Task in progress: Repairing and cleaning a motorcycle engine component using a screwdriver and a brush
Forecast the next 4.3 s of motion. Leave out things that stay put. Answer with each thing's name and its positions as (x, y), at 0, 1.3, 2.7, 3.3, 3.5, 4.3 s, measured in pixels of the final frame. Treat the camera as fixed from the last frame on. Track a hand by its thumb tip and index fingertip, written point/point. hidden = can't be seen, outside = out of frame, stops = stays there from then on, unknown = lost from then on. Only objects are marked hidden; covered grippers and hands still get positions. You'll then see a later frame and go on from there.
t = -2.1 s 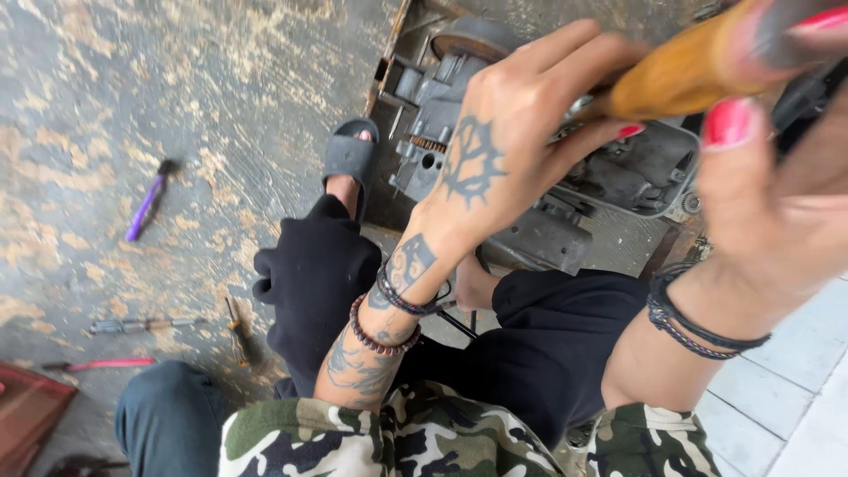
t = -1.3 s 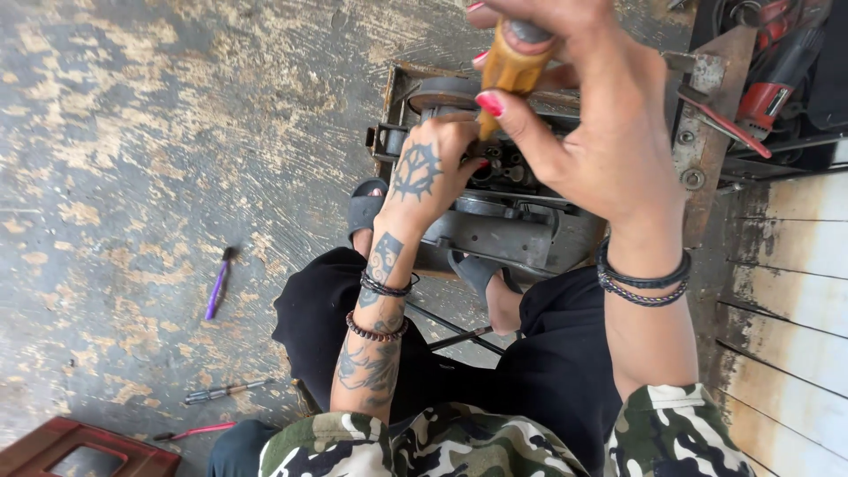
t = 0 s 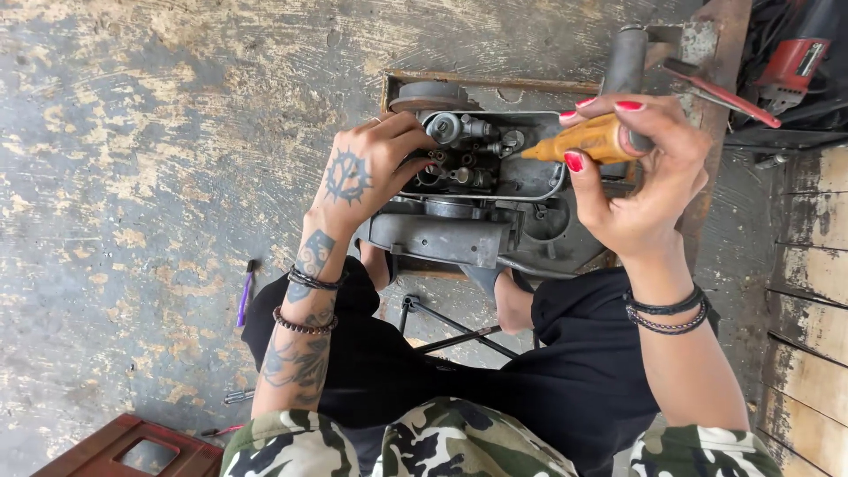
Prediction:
orange-handled screwdriver: (587, 140) (603, 162) (593, 175) stops
small brass carburetor jet: hidden hidden (455, 161) (480, 172) (502, 183) (565, 235)
left hand: (431, 156)/(429, 151) (432, 151)/(425, 152) (444, 156)/(450, 154) (470, 168)/(475, 161) (497, 182)/(506, 167) (548, 232)/(565, 186)
right hand: (579, 147)/(630, 115) (620, 202)/(651, 90) (634, 232)/(621, 136) (716, 182)/(698, 97) (700, 183)/(684, 104) (570, 242)/(591, 215)

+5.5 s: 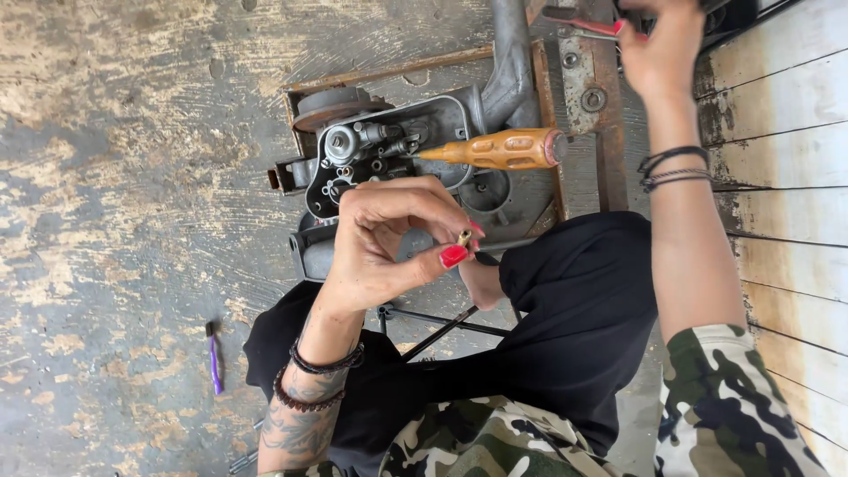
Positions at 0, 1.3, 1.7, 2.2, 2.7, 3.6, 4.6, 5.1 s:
small brass carburetor jet: (465, 238) (514, 191) (499, 208) (496, 223) (498, 232) (503, 236) (500, 241) (505, 248)
red-handled wire brush: (586, 24) (612, 222) (582, 185) (544, 182) (540, 181) (545, 182) (551, 190) (559, 191)
left hand: (467, 247)/(470, 235) (518, 227)/(502, 190) (495, 229)/(491, 208) (485, 231)/(493, 215) (489, 238)/(494, 224) (489, 244)/(495, 229) (491, 249)/(498, 233) (491, 257)/(498, 244)
right hand: (618, 27)/(618, 8) (632, 181)/(571, 144) (579, 163)/(576, 128) (580, 140)/(561, 125) (579, 129)/(570, 121) (598, 142)/(591, 109) (601, 155)/(591, 118) (605, 152)/(597, 119)

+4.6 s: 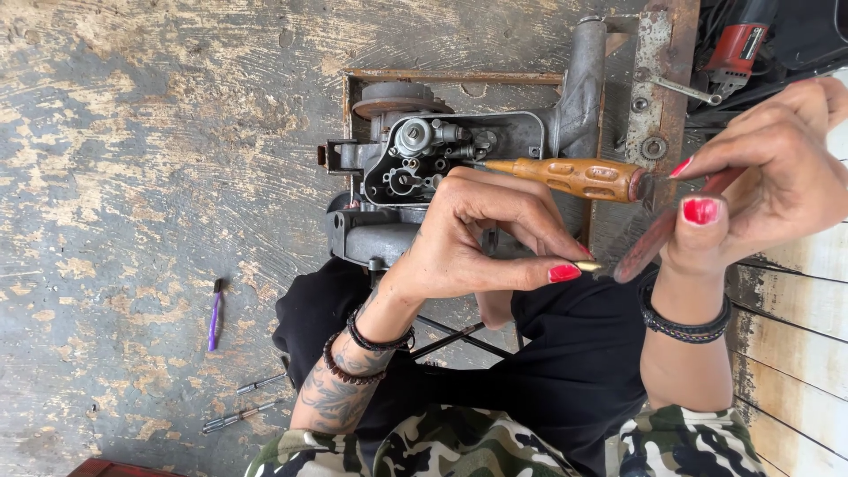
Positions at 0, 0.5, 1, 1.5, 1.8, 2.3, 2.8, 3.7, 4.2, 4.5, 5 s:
small brass carburetor jet: (586, 266) (591, 275) (587, 286) (591, 289) (591, 250) (579, 221) (562, 253) (559, 248) (563, 266) (558, 270) hidden
red-handled wire brush: (665, 228) (666, 232) (682, 223) (667, 232) (676, 228) (660, 190) (663, 209) (629, 227) (655, 229) (639, 222) (644, 231)
left hand: (576, 272)/(584, 258) (576, 280)/(582, 269) (570, 285)/(575, 273) (572, 289)/(582, 276) (566, 257)/(593, 205) (562, 244)/(593, 157) (555, 241)/(575, 222) (555, 241)/(561, 229) (549, 249)/(548, 234) (556, 256)/(544, 242) (564, 255)/(553, 242)
right hand: (700, 205)/(683, 166) (701, 203)/(685, 169) (726, 196)/(700, 162) (706, 209)/(689, 170) (727, 223)/(674, 172) (715, 169)/(666, 141) (721, 174)/(659, 149) (670, 207)/(649, 160) (702, 189)/(680, 151) (678, 188)/(670, 148) (673, 210)/(699, 154)

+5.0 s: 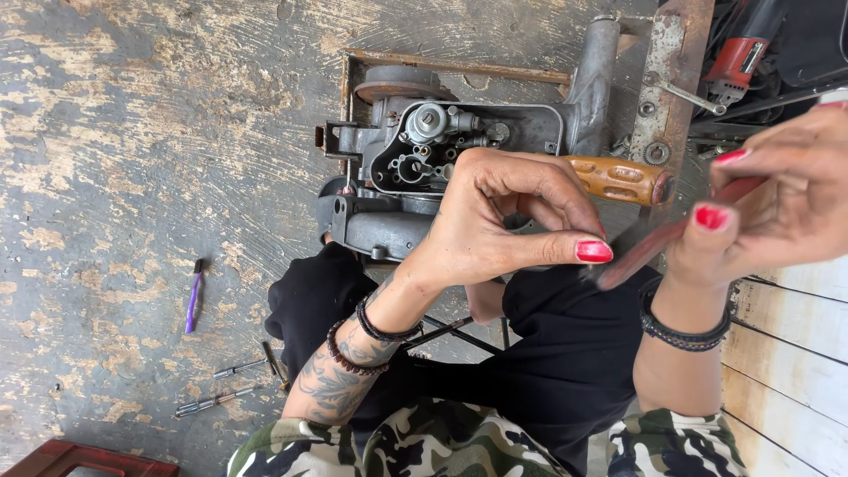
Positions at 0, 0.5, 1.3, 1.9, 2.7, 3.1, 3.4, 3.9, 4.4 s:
small brass carburetor jet: hidden hidden (610, 222) (629, 204) (615, 198) (624, 202) (623, 195) (599, 199) (627, 193)
red-handled wire brush: (665, 236) (641, 247) (751, 213) (787, 250) (691, 186) (712, 147) (679, 198) (686, 186) (784, 205)
left hand: (602, 256)/(589, 242) (607, 241)/(594, 234) (588, 216)/(595, 191) (607, 219)/(610, 191) (597, 213)/(600, 200) (596, 213)/(594, 203) (599, 208)/(593, 203) (593, 204)/(578, 214) (602, 206)/(578, 216)
right hand: (700, 217)/(726, 162) (658, 235)/(703, 175) (789, 306)/(645, 169) (662, 206)/(675, 194) (698, 216)/(654, 134) (731, 178)/(677, 117) (692, 225)/(653, 144) (677, 213)/(692, 126) (691, 214)/(677, 147)

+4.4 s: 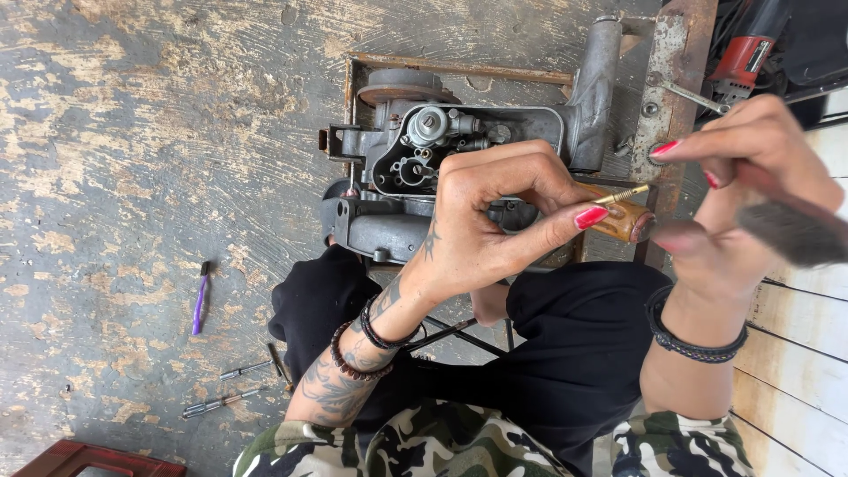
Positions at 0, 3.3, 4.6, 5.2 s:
red-handled wire brush: (782, 205) (712, 217) (752, 119) (750, 120)
left hand: (597, 208)/(574, 218) (414, 147)/(409, 155) (415, 137)/(406, 142) (404, 132)/(405, 139)
right hand: (688, 215)/(675, 148) (641, 194)/(669, 135) (677, 138)/(747, 77) (687, 146)/(696, 101)

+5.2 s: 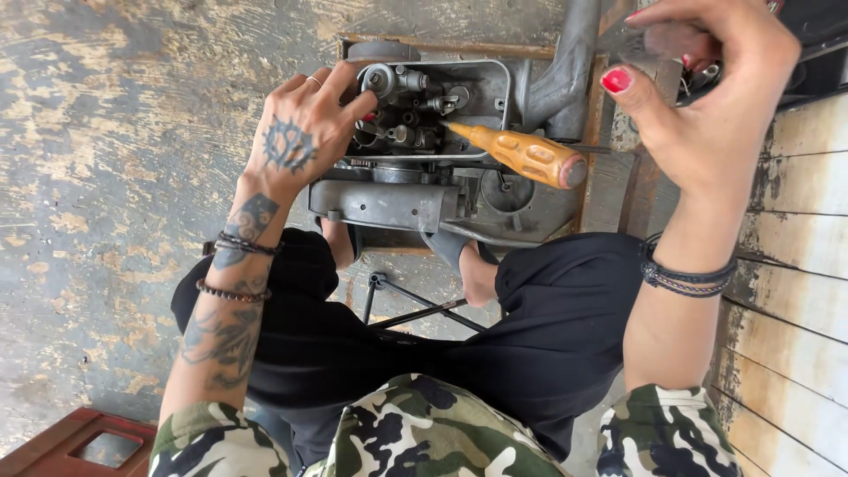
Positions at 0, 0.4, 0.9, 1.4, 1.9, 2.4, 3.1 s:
red-handled wire brush: (682, 42) (608, 42) (454, 107) (462, 89) (532, 160) (631, 165) (663, 110)
left hand: (357, 88)/(361, 96) (369, 108)/(358, 92) (369, 107)/(348, 109) (298, 69)/(307, 76) (405, 201)/(406, 197) (469, 194)/(473, 188) (422, 132)/(425, 141)
right hand: (613, 72)/(634, 30) (577, 89)/(585, 33) (484, 81)/(470, 58) (503, 86)/(494, 76) (492, 198)/(503, 170) (601, 181)/(620, 171) (651, 131)/(658, 133)

